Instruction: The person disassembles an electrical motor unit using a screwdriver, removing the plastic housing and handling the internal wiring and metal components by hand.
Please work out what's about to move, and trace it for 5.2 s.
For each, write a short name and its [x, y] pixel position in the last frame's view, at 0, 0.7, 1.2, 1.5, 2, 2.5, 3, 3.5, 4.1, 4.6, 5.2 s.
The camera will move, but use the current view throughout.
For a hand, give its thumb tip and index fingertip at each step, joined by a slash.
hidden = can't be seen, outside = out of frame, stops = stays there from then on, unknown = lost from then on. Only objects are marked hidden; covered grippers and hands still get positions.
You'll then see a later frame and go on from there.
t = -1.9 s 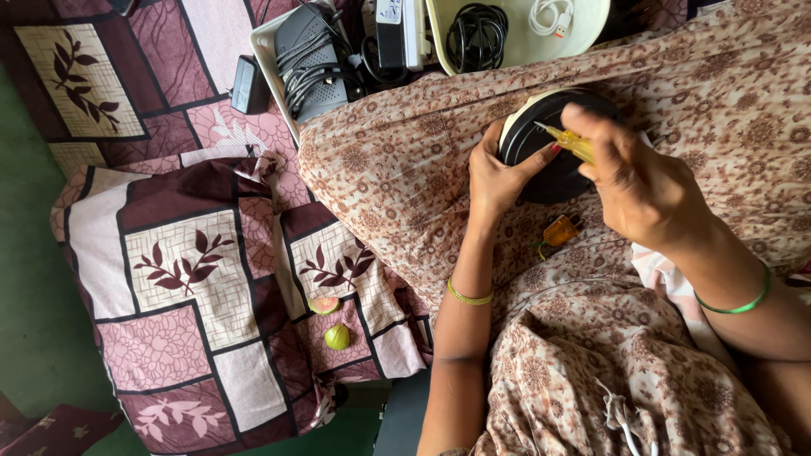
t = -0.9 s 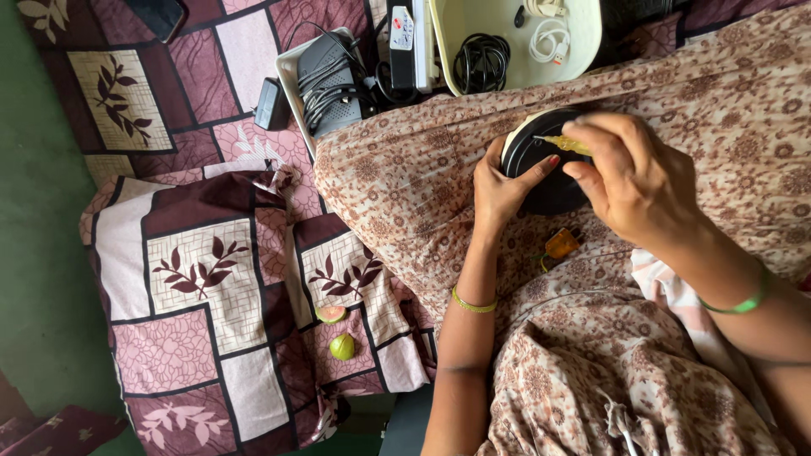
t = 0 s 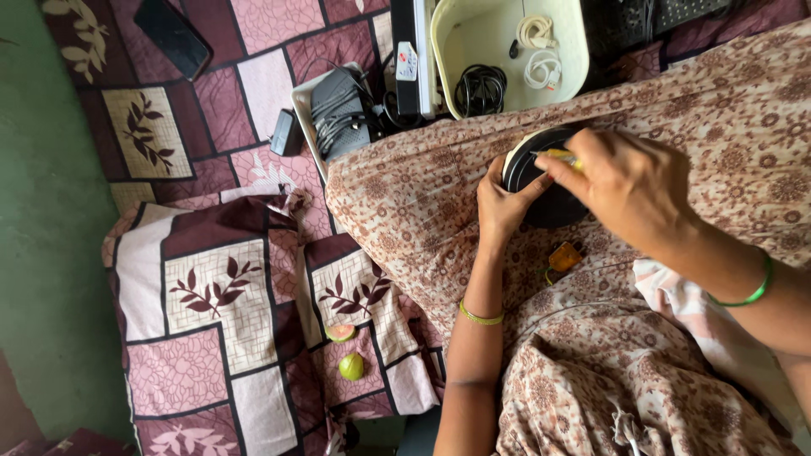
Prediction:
round black and cream electrical unit: [551, 177] [544, 155] [550, 160] [534, 174] [538, 166] [544, 164] [538, 163] [540, 168] [542, 168] [546, 167] [552, 168]
yellow-handled screwdriver: [564, 157] [558, 156] [553, 156] [552, 158] [550, 162] [548, 166] [555, 174] [577, 164] [550, 150] stops
left hand: [547, 179]/[528, 160] [534, 157]/[521, 141] [550, 165]/[536, 137] [553, 170]/[537, 151] [542, 169]/[527, 152] [542, 171]/[524, 144] [537, 169]/[521, 147] [540, 171]/[521, 148] [544, 166]/[525, 145] [551, 168]/[516, 141] [556, 168]/[520, 144]
right hand: [550, 163]/[578, 145] [554, 172]/[540, 161] [541, 165]/[552, 148] [566, 166]/[563, 142] [544, 157]/[555, 141] [529, 167]/[549, 150] [532, 174]/[542, 154] [539, 154]/[565, 156] [554, 171]/[551, 152] [581, 156]/[578, 138] [553, 169]/[559, 148]

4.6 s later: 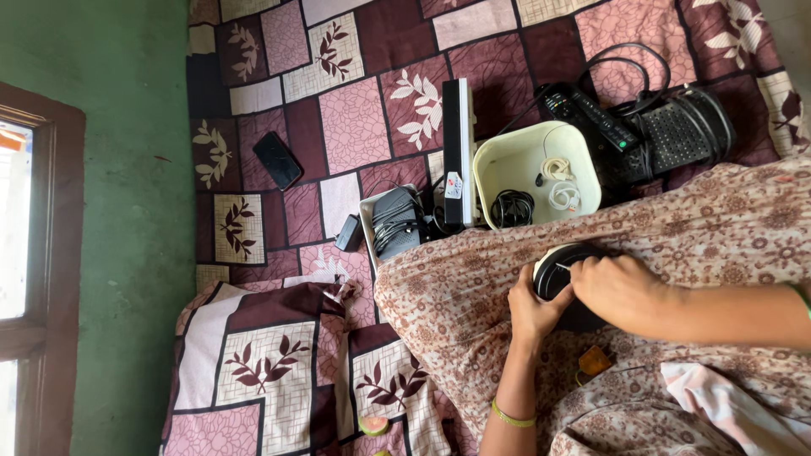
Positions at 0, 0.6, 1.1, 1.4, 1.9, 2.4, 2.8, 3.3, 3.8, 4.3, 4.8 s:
round black and cream electrical unit: [568, 285] [574, 287] [572, 289] [578, 287] [578, 301] [579, 298] [580, 297] stops
yellow-handled screwdriver: [569, 270] [570, 274] [571, 277] [605, 291] [616, 279] [576, 272] [570, 267] [574, 272] [589, 269] [604, 289] [608, 288]
left hand: [573, 286]/[539, 261] [577, 287]/[543, 264] [579, 294]/[545, 275] [575, 290]/[547, 265] [567, 302]/[555, 272] [576, 296]/[558, 273] [577, 296]/[556, 274] [583, 295]/[549, 276] stops
right hand: [600, 278]/[595, 262] [576, 288]/[579, 270] [579, 287]/[590, 295] [572, 275]/[570, 293] [648, 293]/[618, 270] [604, 285]/[595, 275] [596, 282]/[587, 269] [603, 281]/[599, 265] [599, 265]/[606, 267] [599, 283]/[604, 305] [600, 296]/[623, 294]

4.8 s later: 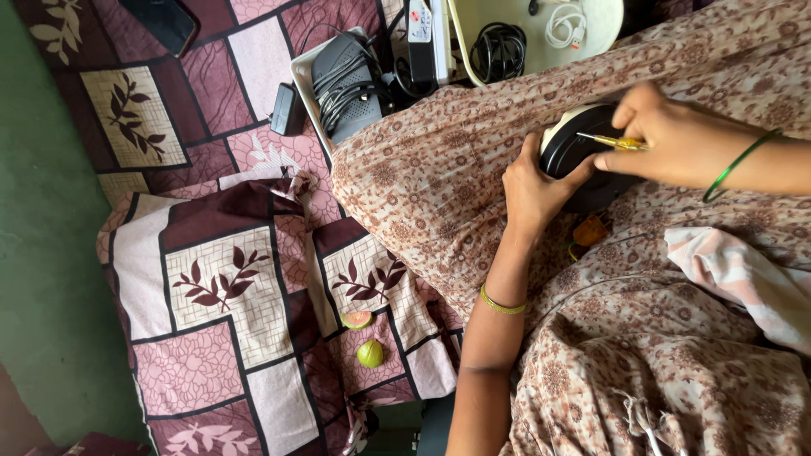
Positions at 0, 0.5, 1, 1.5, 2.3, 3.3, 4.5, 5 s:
round black and cream electrical unit: [589, 158] [588, 159] [587, 158] [576, 166] [600, 142] [591, 154] [597, 141] [605, 145]
yellow-handled screwdriver: [618, 142] [602, 137] [607, 152] [678, 181] hidden [661, 128] [656, 140] [671, 146]
left hand: [594, 159]/[549, 133] [595, 161]/[546, 137] [589, 161]/[544, 136] [553, 169]/[536, 133] [533, 151]/[539, 125] [528, 138]/[548, 120] [514, 130]/[544, 116] [522, 126]/[533, 114]
right hand: [609, 154]/[635, 147] [636, 146]/[642, 134] [602, 138]/[598, 166] [653, 215]/[655, 197] [589, 207]/[673, 96] [586, 198]/[640, 95] [608, 198]/[612, 111] [590, 202]/[634, 107]

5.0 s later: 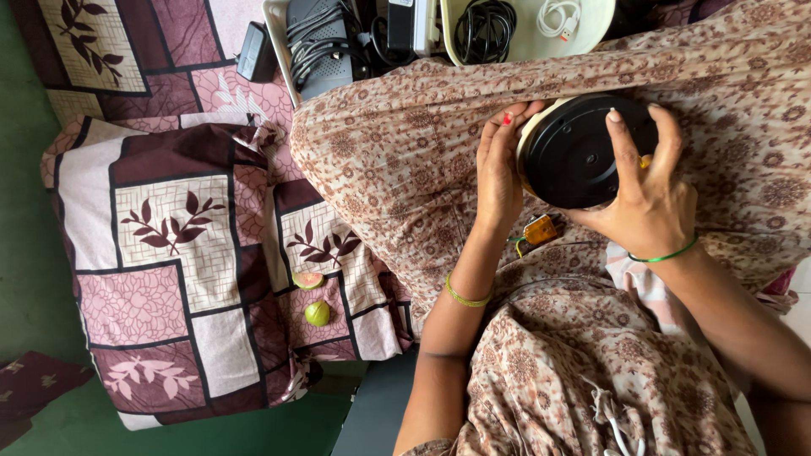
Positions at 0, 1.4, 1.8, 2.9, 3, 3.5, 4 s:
round black and cream electrical unit: [583, 151] [529, 164] [544, 154] [529, 171] [532, 171] [508, 131] [496, 133]
yellow-handled screwdriver: [644, 162] [630, 166] [646, 175] [638, 177] [651, 181] hidden hidden
left hand: [506, 120]/[520, 108] [479, 159]/[481, 142] [485, 152]/[489, 141] [485, 173]/[483, 151] [484, 171]/[482, 152] [481, 152]/[446, 112] [507, 202]/[495, 73]
right hand: [559, 206]/[614, 117] [608, 188]/[604, 144] [619, 200]/[618, 126] [597, 182]/[612, 140] [612, 188]/[618, 159] [592, 120]/[560, 88] [534, 108]/[493, 93]

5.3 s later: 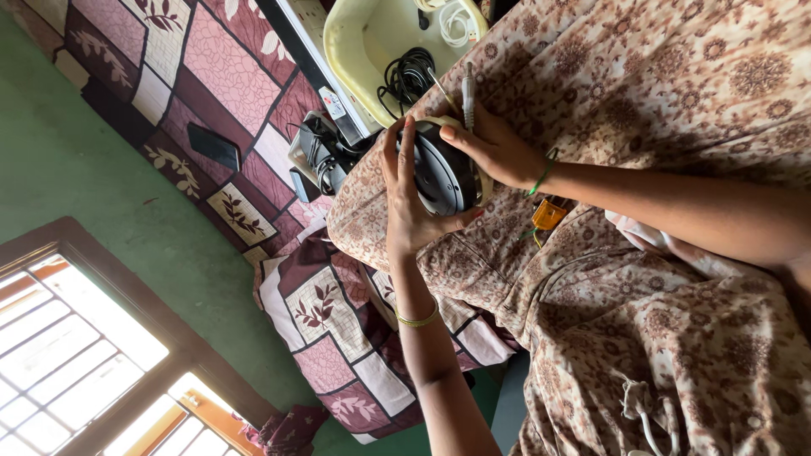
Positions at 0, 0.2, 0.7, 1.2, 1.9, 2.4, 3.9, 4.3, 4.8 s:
round black and cream electrical unit: [446, 167] [447, 168] [438, 178] [437, 188] [443, 181] [452, 182] [489, 165] [490, 184] [465, 197]
yellow-handled screwdriver: [454, 106] [454, 103] [433, 118] [437, 144] [459, 147] hidden [621, 107] [510, 199] [501, 203]
left hand: [480, 210]/[408, 122] [493, 209]/[414, 122] [482, 209]/[405, 146] [479, 215]/[403, 156] [502, 210]/[407, 149] [519, 216]/[415, 167] [480, 180]/[452, 155] [485, 200]/[458, 173] [474, 214]/[433, 191]
right hand: [446, 129]/[437, 121] [455, 123]/[438, 124] [434, 154]/[421, 138] [450, 195]/[431, 149] [465, 172]/[459, 142] [474, 215]/[476, 145] [637, 93]/[624, 67] [558, 225]/[553, 215] [554, 222]/[527, 214]

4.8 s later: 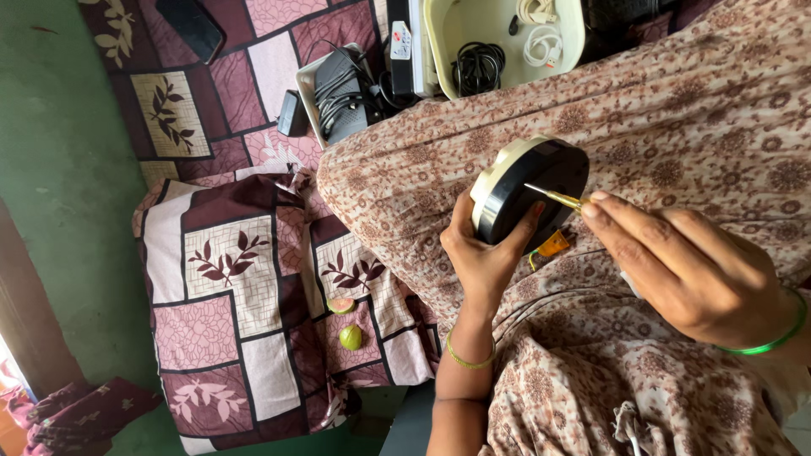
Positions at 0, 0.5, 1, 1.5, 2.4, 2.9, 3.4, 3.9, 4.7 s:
round black and cream electrical unit: [532, 193] [532, 195] [509, 194] [510, 188] [524, 197] [540, 186] [552, 179] [553, 182] [520, 151]
yellow-handled screwdriver: [577, 204] [570, 207] [582, 205] [572, 190] [607, 230] [611, 219] [624, 220] [648, 264] [598, 174]
left hand: [536, 208]/[500, 178] [534, 208]/[499, 179] [525, 206]/[477, 180] [529, 201]/[483, 176] [527, 215]/[492, 180] [544, 209]/[509, 167] [558, 212]/[523, 162] [543, 209]/[523, 170] [498, 176]/[495, 149]
right hand: [613, 234]/[600, 218] [608, 240]/[591, 222] [604, 214]/[600, 199] [573, 209]/[582, 196] [588, 211]/[575, 224] [588, 198]/[587, 221] [588, 194]/[587, 180] [608, 201]/[605, 211] [546, 177]/[559, 139]

